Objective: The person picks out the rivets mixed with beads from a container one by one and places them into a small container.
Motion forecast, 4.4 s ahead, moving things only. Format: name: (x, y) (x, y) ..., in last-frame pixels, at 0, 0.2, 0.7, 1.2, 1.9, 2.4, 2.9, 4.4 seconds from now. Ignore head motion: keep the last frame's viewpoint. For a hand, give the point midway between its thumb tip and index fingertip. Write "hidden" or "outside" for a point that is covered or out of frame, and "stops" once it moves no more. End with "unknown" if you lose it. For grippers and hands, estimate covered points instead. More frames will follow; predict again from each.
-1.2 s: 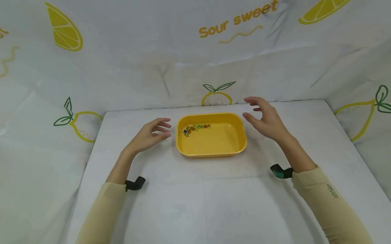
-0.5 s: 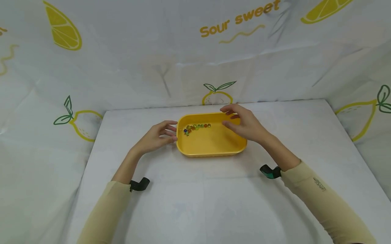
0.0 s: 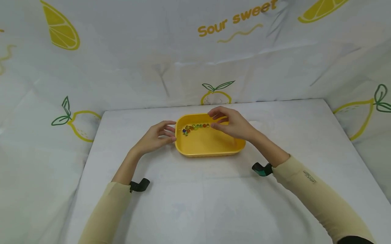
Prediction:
right hand: (215, 121) (209, 125) (199, 129) (192, 135) (191, 137) (191, 139) (191, 140) (191, 143)

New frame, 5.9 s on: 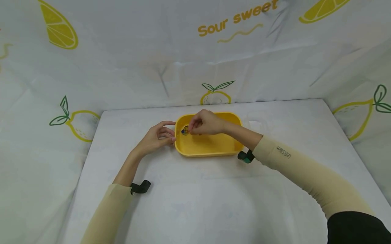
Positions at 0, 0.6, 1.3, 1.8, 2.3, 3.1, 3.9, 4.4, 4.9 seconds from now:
small metal rivet: (189, 132) (199, 124) (231, 109) (254, 113) (259, 118) hidden hidden hidden hidden
right hand: (195, 133) (206, 125) (236, 110) (260, 113) (264, 117) (258, 114) (244, 112) (230, 113) (216, 114)

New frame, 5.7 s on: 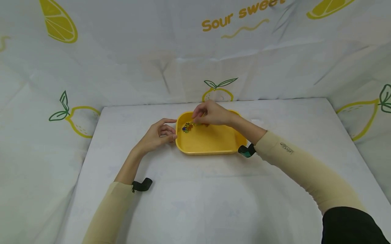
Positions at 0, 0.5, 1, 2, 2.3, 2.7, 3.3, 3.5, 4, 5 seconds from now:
small metal rivet: hidden hidden hidden hidden hidden (184, 134) (184, 131) (187, 130) (194, 126) (225, 118)
right hand: (198, 121) (191, 127) (188, 131) (189, 136) (189, 136) (189, 135) (191, 131) (193, 131) (199, 127) (232, 119)

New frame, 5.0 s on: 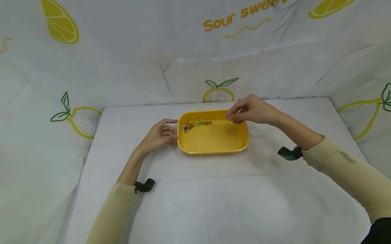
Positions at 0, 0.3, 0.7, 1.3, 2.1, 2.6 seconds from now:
small metal rivet: (227, 118) (242, 114) (257, 114) (258, 119) (258, 119) hidden
right hand: (234, 119) (249, 115) (264, 114) (267, 116) (264, 114) (255, 113)

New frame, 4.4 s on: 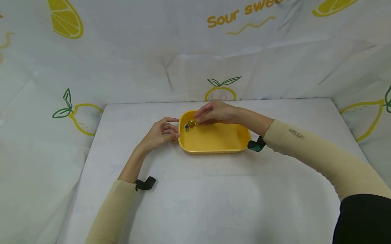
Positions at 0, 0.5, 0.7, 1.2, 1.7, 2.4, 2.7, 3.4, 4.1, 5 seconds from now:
small metal rivet: hidden hidden hidden hidden hidden hidden hidden hidden (193, 135) (199, 127)
right hand: (201, 118) (194, 121) (192, 123) (194, 126) (194, 129) (195, 134) (196, 134) (197, 134) (198, 134) (205, 126)

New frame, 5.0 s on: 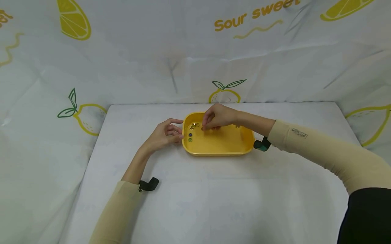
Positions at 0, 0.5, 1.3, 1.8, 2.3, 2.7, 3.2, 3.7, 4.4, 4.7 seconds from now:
small metal rivet: (203, 129) (212, 124) (244, 114) (263, 115) (268, 121) (267, 130) stops
right hand: (209, 128) (217, 123) (250, 113) (268, 114) (274, 118) (273, 117) (266, 115) (252, 113) (226, 114) (215, 118)

